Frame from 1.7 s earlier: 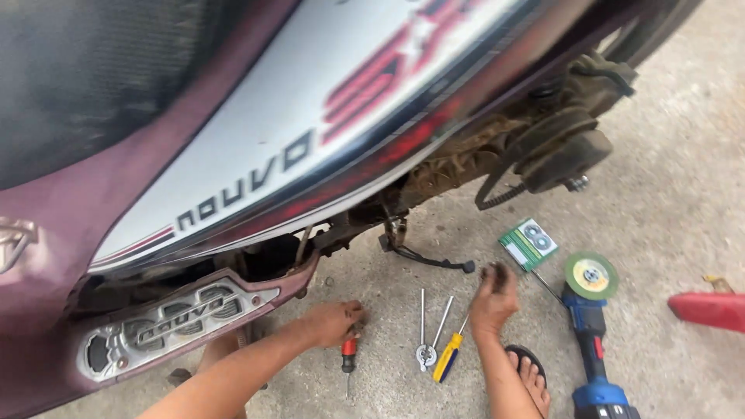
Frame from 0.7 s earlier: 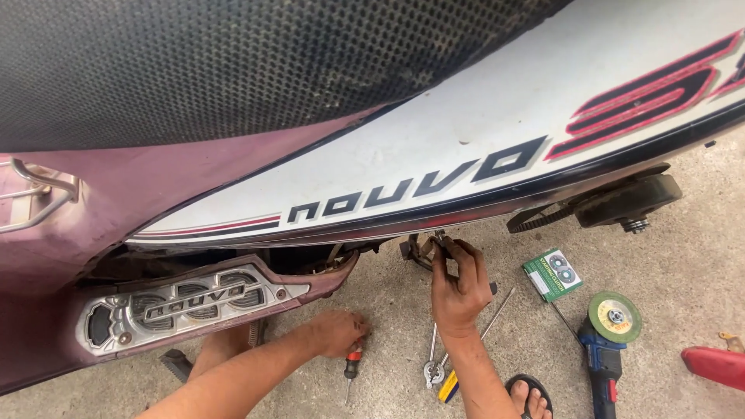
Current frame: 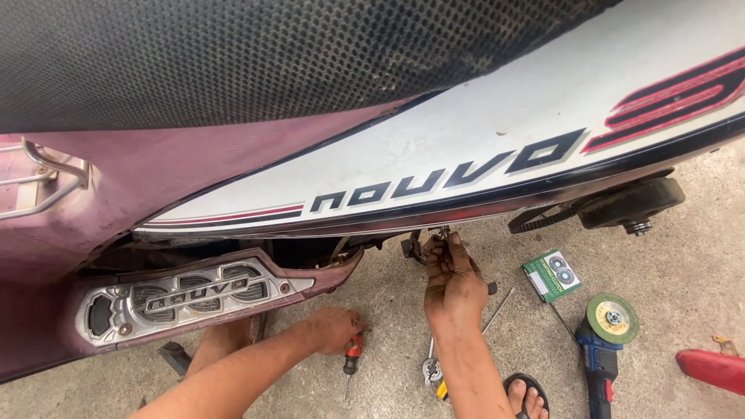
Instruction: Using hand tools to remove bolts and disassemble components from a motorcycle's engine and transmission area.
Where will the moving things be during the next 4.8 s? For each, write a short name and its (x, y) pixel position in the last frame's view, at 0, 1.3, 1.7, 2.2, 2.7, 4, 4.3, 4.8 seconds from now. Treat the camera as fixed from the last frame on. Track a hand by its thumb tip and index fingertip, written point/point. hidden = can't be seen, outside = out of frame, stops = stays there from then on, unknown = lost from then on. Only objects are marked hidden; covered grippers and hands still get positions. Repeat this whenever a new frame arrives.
chrome two-handled threading tool: (431, 365) (431, 365) (431, 365) (431, 365) (431, 365) (431, 365) (431, 365) (439, 339)
small dark nut: (443, 234) (444, 231) (445, 232) (446, 236) (443, 229) (498, 300) stops
left hand: (352, 348)/(363, 331) (349, 345)/(354, 337) (341, 345)/(348, 336) (343, 344)/(349, 335) (340, 343)/(345, 332) (373, 352)/(361, 349) (361, 342)/(355, 334) (346, 341)/(342, 333)
right hand: (455, 242)/(450, 238) (442, 240)/(443, 251) (448, 240)/(437, 247) (459, 238)/(450, 258) (446, 237)/(434, 254) (487, 289)/(492, 301) (492, 296)/(495, 308) (422, 340)/(441, 338)

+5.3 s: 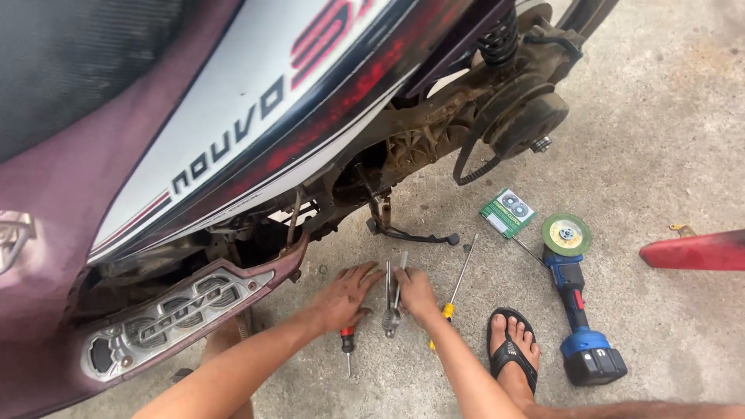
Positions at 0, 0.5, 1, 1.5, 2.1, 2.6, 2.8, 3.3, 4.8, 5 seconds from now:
chrome two-handled threading tool: (393, 303) (392, 267) (380, 228) (386, 242) (411, 237) (403, 238) (395, 232) (372, 216) (366, 212) (366, 213)
left hand: (371, 313)/(385, 273) (363, 278)/(362, 273) (362, 247)/(359, 255) (359, 256)/(357, 254) (375, 205)/(383, 207) (377, 214)/(381, 209) (377, 250)/(355, 216) (356, 235)/(355, 233) (351, 228)/(349, 216) (352, 234)/(344, 227)
right hand: (396, 267)/(394, 282) (390, 242)/(390, 258) (383, 245)/(374, 243) (376, 244)/(369, 243) (393, 223)/(385, 221) (385, 227)/(379, 225) (382, 225)/(371, 242) (365, 220)/(364, 225) (348, 225)/(357, 227) (347, 225)/(359, 229)

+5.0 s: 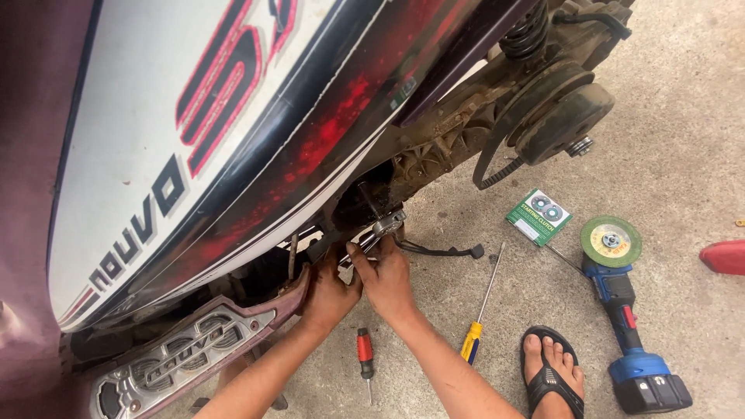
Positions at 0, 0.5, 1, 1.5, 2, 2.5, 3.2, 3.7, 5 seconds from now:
red-handled screwdriver: (365, 362) (365, 362) (365, 362) (365, 362) (365, 362) (365, 362) (365, 362) (365, 362) (341, 276)
left hand: (360, 262)/(351, 253) (339, 261)/(332, 249) (347, 259)/(341, 247) (349, 262)/(345, 249) (374, 258)/(368, 245) (375, 261)/(372, 247) (369, 257)/(370, 245) (363, 270)/(363, 260) (338, 280)/(338, 267)
right hand: (353, 253)/(367, 254) (345, 247)/(358, 256) (321, 244)/(341, 243) (323, 239)/(338, 242) (334, 243)/(344, 240) (325, 249)/(335, 242) (329, 243)/(335, 241) (329, 242)/(336, 244) (337, 259)/(345, 248)

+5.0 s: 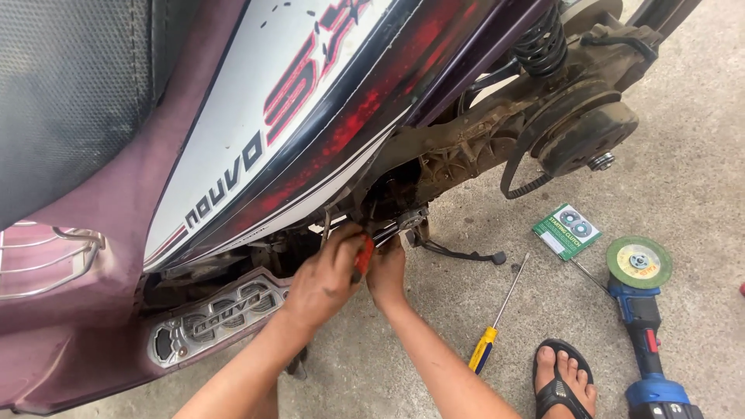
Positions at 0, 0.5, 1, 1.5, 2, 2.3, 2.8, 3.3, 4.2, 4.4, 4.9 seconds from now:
red-handled screwdriver: (364, 255) (375, 237) (377, 230) (376, 233) (374, 237) hidden hidden hidden (372, 225) stops
left hand: (361, 258)/(362, 245) (373, 234)/(377, 211) (372, 229)/(376, 207) (372, 228)/(382, 202) (382, 239)/(378, 212) (380, 242)/(380, 217) (379, 242)/(379, 219) (372, 242)/(380, 211) (382, 234)/(362, 211) (378, 240)/(367, 221) (378, 235)/(367, 224)
right hand: (363, 243)/(372, 236) (361, 244)/(367, 239) (364, 245)/(368, 240) (365, 242)/(368, 240) (368, 240)/(368, 239) (370, 239)/(370, 238) (373, 237)/(370, 238) (374, 237)/(370, 240) (377, 237)/(370, 241) (375, 233)/(366, 237) (375, 225)/(374, 233)

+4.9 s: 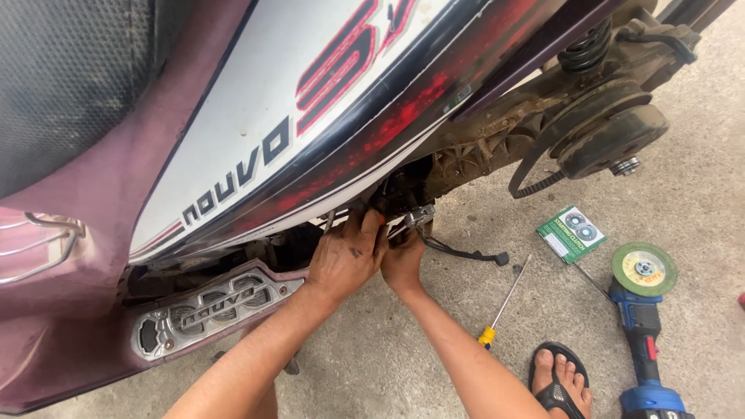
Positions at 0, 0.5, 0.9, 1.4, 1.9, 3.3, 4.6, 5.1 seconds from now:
chrome two-handled threading tool: (407, 221) (412, 220) (415, 219) (421, 219) (423, 218) (436, 214) (444, 203) (443, 205)
right hand: (381, 221)/(380, 229) (386, 227)/(384, 239) (386, 229)/(393, 242) (404, 232)/(416, 237) (405, 232)/(418, 225) (432, 230)/(452, 219) (477, 202)/(488, 173) (469, 175)/(485, 186)

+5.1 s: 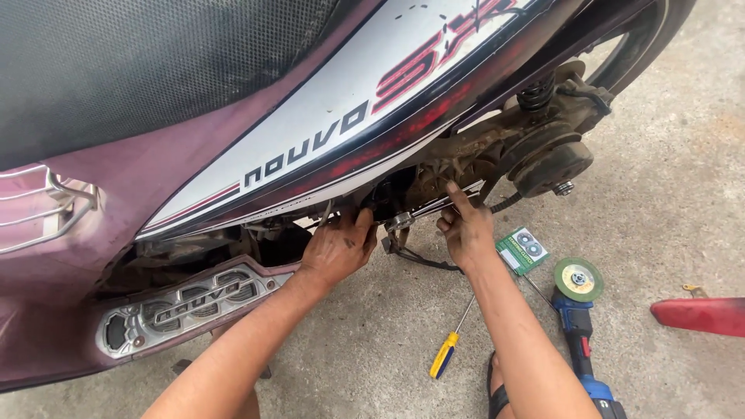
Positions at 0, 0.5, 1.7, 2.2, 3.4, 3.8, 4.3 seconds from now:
chrome two-handled threading tool: (424, 211) (425, 207) (374, 209) (414, 199) (394, 229) stops
right hand: (447, 185)/(458, 197) (439, 183)/(452, 190) (351, 212)/(391, 188) (394, 172)/(427, 167) (399, 241)/(401, 239) (345, 250)/(369, 241) (359, 243)/(374, 239)

